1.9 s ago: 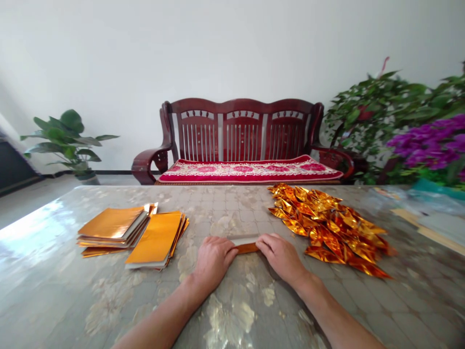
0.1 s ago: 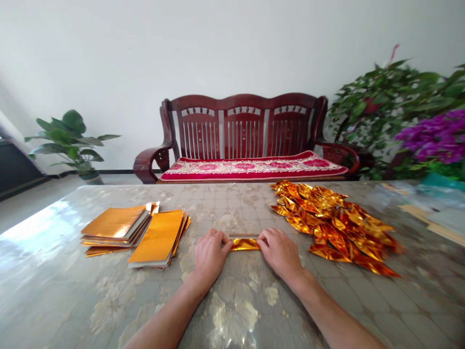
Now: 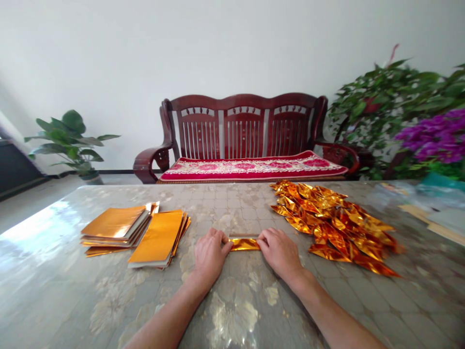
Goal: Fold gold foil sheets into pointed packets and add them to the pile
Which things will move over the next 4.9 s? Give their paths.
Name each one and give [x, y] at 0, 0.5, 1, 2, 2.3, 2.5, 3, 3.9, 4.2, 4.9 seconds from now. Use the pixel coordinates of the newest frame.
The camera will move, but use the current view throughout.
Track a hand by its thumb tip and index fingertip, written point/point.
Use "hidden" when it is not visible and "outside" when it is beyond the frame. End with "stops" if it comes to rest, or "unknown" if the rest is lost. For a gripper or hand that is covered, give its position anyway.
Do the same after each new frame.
left hand: [230, 242]/[225, 245] [231, 240]/[231, 246] [236, 245]/[234, 246] [243, 260]/[246, 249] [243, 263]/[245, 251] [243, 263]/[245, 252] [246, 265]/[250, 251] [251, 267]/[252, 252] [247, 267]/[251, 247] [240, 274]/[244, 256]
right hand: [262, 238]/[262, 244] [262, 238]/[262, 243] [262, 238]/[261, 243] [264, 238]/[263, 243] [265, 239]/[264, 243] [265, 238]/[264, 243] [264, 238]/[264, 243] [255, 259]/[241, 244] [254, 265]/[243, 245] [252, 260]/[251, 238]

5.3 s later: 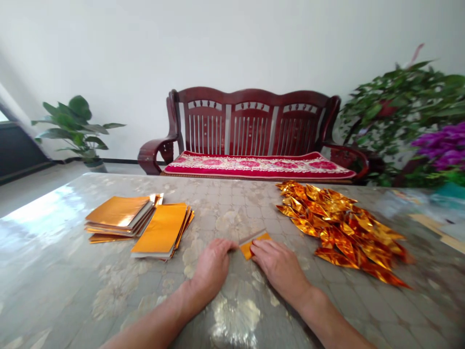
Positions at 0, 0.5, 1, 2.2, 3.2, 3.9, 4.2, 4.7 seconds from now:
left hand: [223, 252]/[237, 250] [237, 242]/[236, 245] [236, 242]/[237, 244] [228, 238]/[231, 235] [236, 242]/[235, 242] [233, 240]/[232, 245] [232, 239]/[232, 244] [230, 244]/[231, 247]
right hand: [256, 256]/[250, 249] [256, 253]/[251, 251] [254, 255]/[250, 252] [251, 250]/[251, 258] [249, 249]/[249, 253] [245, 244]/[249, 252] stops

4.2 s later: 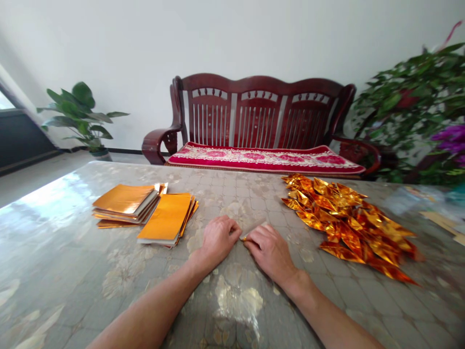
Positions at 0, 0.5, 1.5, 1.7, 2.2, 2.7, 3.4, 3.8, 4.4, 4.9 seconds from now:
right hand: [247, 240]/[248, 244] [247, 238]/[249, 243] [251, 235]/[250, 240] [251, 235]/[250, 240] [251, 236]/[250, 241] [257, 240]/[259, 243] [255, 239]/[258, 243] [256, 233]/[257, 240] stops

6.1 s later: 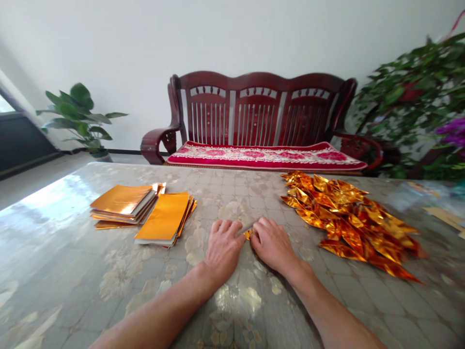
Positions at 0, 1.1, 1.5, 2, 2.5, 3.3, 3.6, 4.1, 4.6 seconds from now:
gold foil sheet: [248, 232] [253, 228] [256, 227] [252, 230] [253, 238] [256, 244] [256, 246] [254, 249] [255, 250]
left hand: [244, 239]/[246, 240] [243, 245]/[246, 246] [249, 245]/[251, 247] [250, 245]/[248, 246] [255, 261]/[257, 246] [257, 270]/[255, 246] [257, 270]/[254, 244] [258, 269]/[251, 247] [256, 266]/[250, 247]
right hand: [254, 231]/[256, 237] [257, 234]/[255, 237] [260, 236]/[253, 240] [267, 246]/[253, 249] [262, 226]/[257, 226] [256, 231]/[254, 232] [256, 232]/[251, 234] [255, 235]/[249, 236] [253, 235]/[251, 241]

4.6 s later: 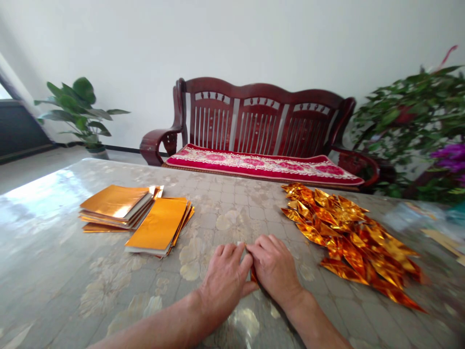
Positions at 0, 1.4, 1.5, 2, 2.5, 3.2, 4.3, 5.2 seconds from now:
left hand: [253, 284]/[248, 262] [254, 286]/[250, 261] [254, 286]/[250, 261] [255, 283]/[251, 257] [255, 282]/[251, 256] [254, 281]/[250, 247] [254, 281]/[251, 254] [255, 283]/[250, 257]
right hand: [252, 249]/[249, 255] [251, 252]/[250, 258] [252, 251]/[250, 258] [255, 251]/[249, 254] [255, 251]/[249, 252] [262, 255]/[247, 245] [263, 252]/[250, 247] [255, 253]/[245, 247]

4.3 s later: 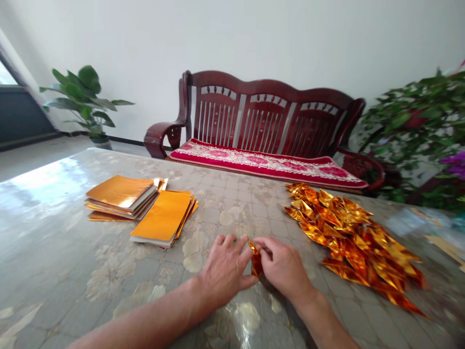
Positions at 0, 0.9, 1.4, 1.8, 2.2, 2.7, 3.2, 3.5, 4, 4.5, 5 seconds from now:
gold foil sheet: [256, 259] [255, 262] [256, 259] [257, 259] [256, 260] [257, 258] [254, 254] [247, 249] [248, 249] stops
left hand: [255, 276]/[254, 250] [256, 278]/[252, 253] [257, 278]/[252, 253] [257, 278]/[251, 254] [256, 277]/[250, 256] [254, 276]/[256, 265] [248, 263]/[246, 265] [235, 249]/[233, 249] [235, 260]/[238, 261] [241, 263]/[246, 265] [236, 245]/[239, 232]
right hand: [265, 248]/[253, 243] [258, 250]/[247, 243] [262, 245]/[249, 243] [269, 252]/[256, 256] [270, 254]/[263, 263] [266, 251]/[252, 256] [268, 255]/[256, 260] [262, 253]/[255, 257] [252, 252]/[257, 253] [256, 246]/[252, 236] [259, 247]/[255, 236]

